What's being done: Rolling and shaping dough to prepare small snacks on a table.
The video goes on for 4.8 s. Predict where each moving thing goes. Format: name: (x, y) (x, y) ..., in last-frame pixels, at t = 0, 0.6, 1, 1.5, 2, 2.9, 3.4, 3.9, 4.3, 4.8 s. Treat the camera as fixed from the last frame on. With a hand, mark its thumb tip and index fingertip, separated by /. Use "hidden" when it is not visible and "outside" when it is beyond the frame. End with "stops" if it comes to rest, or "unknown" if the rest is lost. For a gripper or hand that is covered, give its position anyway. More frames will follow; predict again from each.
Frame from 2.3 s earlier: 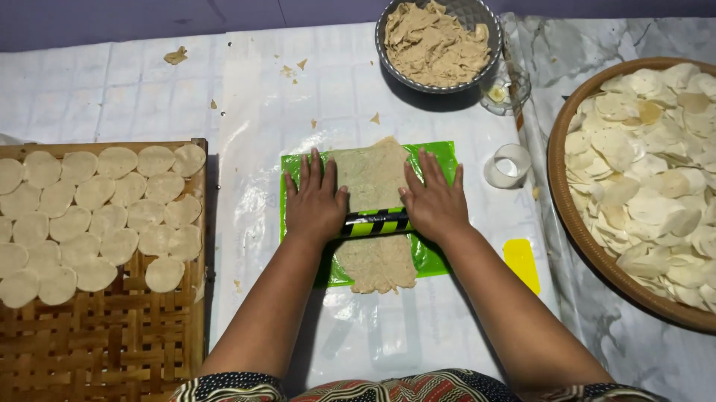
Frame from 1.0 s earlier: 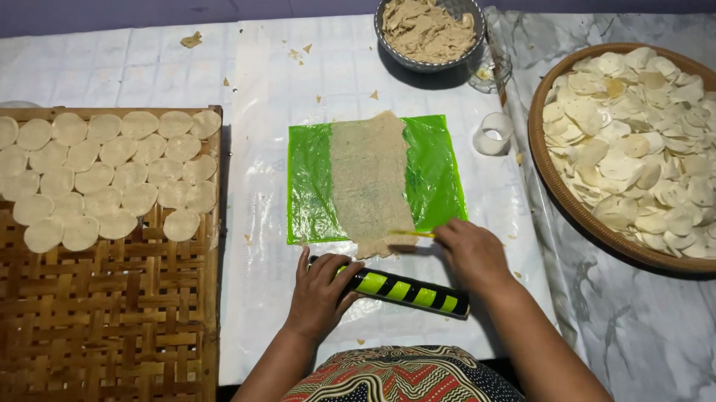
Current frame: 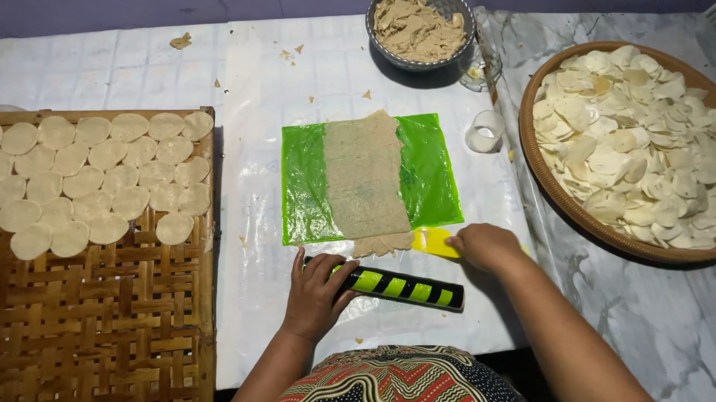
green and black striped rolling pin: (385, 284) (381, 282) (381, 282) (382, 255) (387, 183) (382, 166) (387, 200) (386, 170) (380, 125) (378, 115)
yellow plastic spatula: (461, 247) (439, 219) (435, 252) (488, 232) (494, 243) stops
left hand: (360, 289)/(356, 260) (357, 289)/(353, 261) (354, 290)/(351, 261) (356, 268)/(351, 237) (368, 186)/(359, 164) (363, 163)/(348, 142) (360, 208)/(349, 179) (348, 185)/(349, 160) (360, 110)/(348, 97) (361, 128)/(349, 104)
right hand: (452, 239)/(466, 252) (438, 214)/(447, 232) (435, 241)/(431, 263) (476, 234)/(481, 220) (408, 189)/(420, 168) (407, 155)/(425, 134) (410, 215)/(423, 177) (418, 190)/(417, 168) (394, 111)/(411, 103) (389, 136)/(409, 113)

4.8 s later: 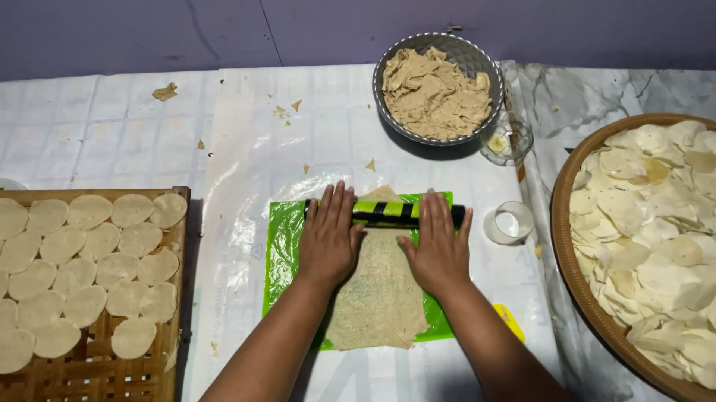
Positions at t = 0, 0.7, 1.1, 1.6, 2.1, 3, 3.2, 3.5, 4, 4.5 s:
green and black striped rolling pin: (385, 213) (371, 171) (336, 174) (321, 178) stops
yellow plastic spatula: (511, 327) (506, 329) (505, 336) (487, 138) (454, 116) (474, 207) (451, 282) (455, 302) (511, 294) (538, 335)
lump of beige dough: hidden hidden hidden hidden hidden (436, 157) (442, 248) (452, 262) (472, 288) (493, 317)
left hand: (363, 220)/(350, 186) (353, 199)/(329, 179) (326, 200)/(296, 188) (405, 131)/(372, 112) (402, 124)/(375, 100) (371, 176)/(364, 147) (381, 235)/(385, 211) (455, 247)/(452, 215) (462, 242)/(450, 209) (447, 225)/(441, 185)
right hand: (397, 228)/(422, 195) (491, 326)/(521, 323) (508, 351)/(521, 326) (485, 133)/(485, 125) (424, 112)/(426, 112) (461, 184)/(455, 179) (447, 272)/(452, 262) (447, 285)/(448, 271) (504, 306)/(502, 278) (539, 362)/(545, 322)

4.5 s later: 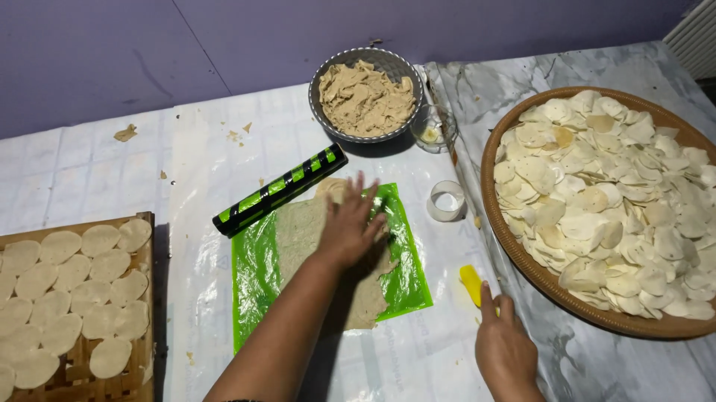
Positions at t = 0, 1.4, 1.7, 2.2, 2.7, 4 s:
green and black striped rolling pin: (281, 190) (353, 260) (353, 243) (355, 240) (358, 250) (364, 281)
left hand: (378, 212)/(370, 179) (347, 270)/(343, 239) (337, 223)/(324, 205) (341, 224)/(328, 204) (328, 219)/(312, 200) (329, 264)/(314, 237)
right hand: (487, 324)/(487, 287) (383, 257)/(395, 224) (375, 210)/(388, 187) (380, 211)/(397, 189) (383, 206)/(397, 188) (387, 250)/(396, 224)

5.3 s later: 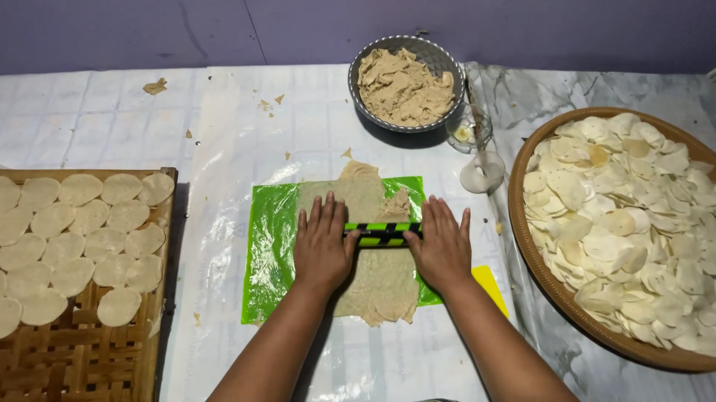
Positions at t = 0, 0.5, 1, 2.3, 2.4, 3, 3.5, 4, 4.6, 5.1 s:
green and black striped rolling pin: (380, 234) (374, 211) (373, 189) (371, 183) (371, 182) (370, 176) (366, 172) (359, 208) (353, 169) (356, 241)
left hand: (358, 232)/(341, 204) (352, 215)/(344, 190) (349, 164)/(340, 154) (352, 154)/(339, 142) (352, 153)/(339, 139) (348, 142)/(332, 127) (332, 193)/(329, 159) (332, 207)/(318, 183) (326, 131)/(312, 117) (328, 190)/(306, 166)
right hand: (402, 231)/(423, 206) (404, 216)/(418, 190) (392, 167)/(409, 155) (388, 155)/(402, 146) (387, 156)/(403, 145) (386, 144)/(404, 141) (404, 188)/(401, 157) (375, 205)/(395, 182) (379, 182)/(383, 158) (395, 249)/(393, 222)

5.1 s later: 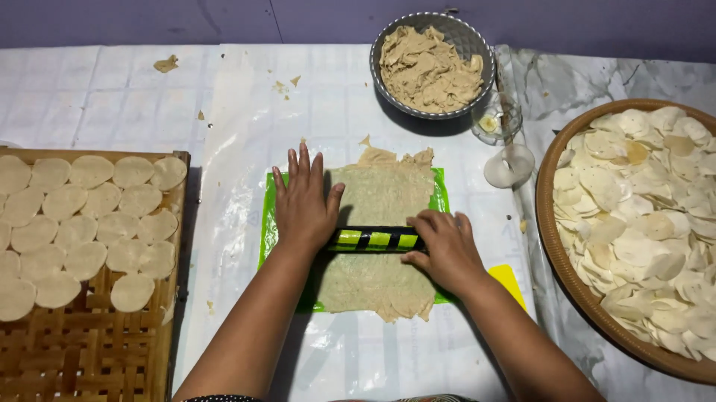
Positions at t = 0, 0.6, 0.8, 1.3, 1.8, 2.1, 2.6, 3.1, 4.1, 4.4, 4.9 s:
green and black striped rolling pin: (370, 240) (376, 290) (376, 308) (377, 370) (365, 389) (359, 387) (377, 388) (380, 387) (378, 386) (379, 384) (373, 356)
yellow plastic spatula: (511, 293) (511, 293) (511, 293) (506, 286) (409, 290) (372, 284) (453, 289) (479, 298) (461, 224) (451, 237) (437, 212)
strip of beige dough: hidden hidden hidden outside outside outside outside outside (436, 290) (424, 270) (424, 270)
left hand: (343, 186)/(321, 160) (346, 272)/(341, 241) (345, 310)/(340, 274) (333, 378)/(336, 352) (338, 395)/(336, 365) (336, 396)/(335, 367) (338, 394)/(337, 364) (338, 392)/(339, 364) (339, 392)/(338, 364) (339, 391)/(339, 360) (340, 370)/(335, 337)
right hand: (410, 249)/(409, 222) (407, 268)/(417, 239) (405, 304)/(421, 265) (504, 330)/(520, 298) (385, 333)/(392, 328) (350, 323)/(356, 323) (433, 324)/(437, 320) (474, 340)/(474, 329) (446, 273)/(454, 273) (441, 266)/(448, 260) (423, 232)/(423, 226)

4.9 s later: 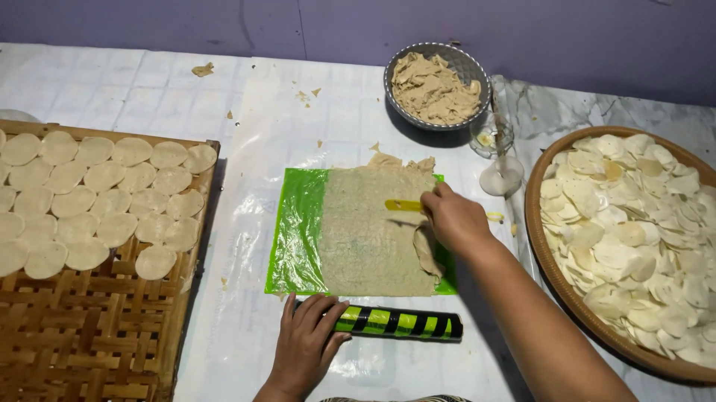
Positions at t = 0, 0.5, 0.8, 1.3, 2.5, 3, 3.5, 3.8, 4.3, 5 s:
yellow plastic spatula: (436, 210) (395, 157) (430, 159) (469, 164) (418, 156) (436, 155) (458, 206) (399, 179) (495, 187) (447, 254)
ragged beige dough scraps: (401, 163) (401, 163) (401, 163) (401, 163) (382, 155) (402, 161) (441, 226) stops
right hand: (427, 213)/(427, 209) (383, 163)/(386, 162) (417, 167)/(421, 165) (462, 165)/(462, 164) (388, 150)/(413, 167) (418, 159)/(435, 172) (447, 219)/(446, 207) (384, 191)/(386, 170) (470, 195)/(468, 195) (436, 249)/(433, 246)

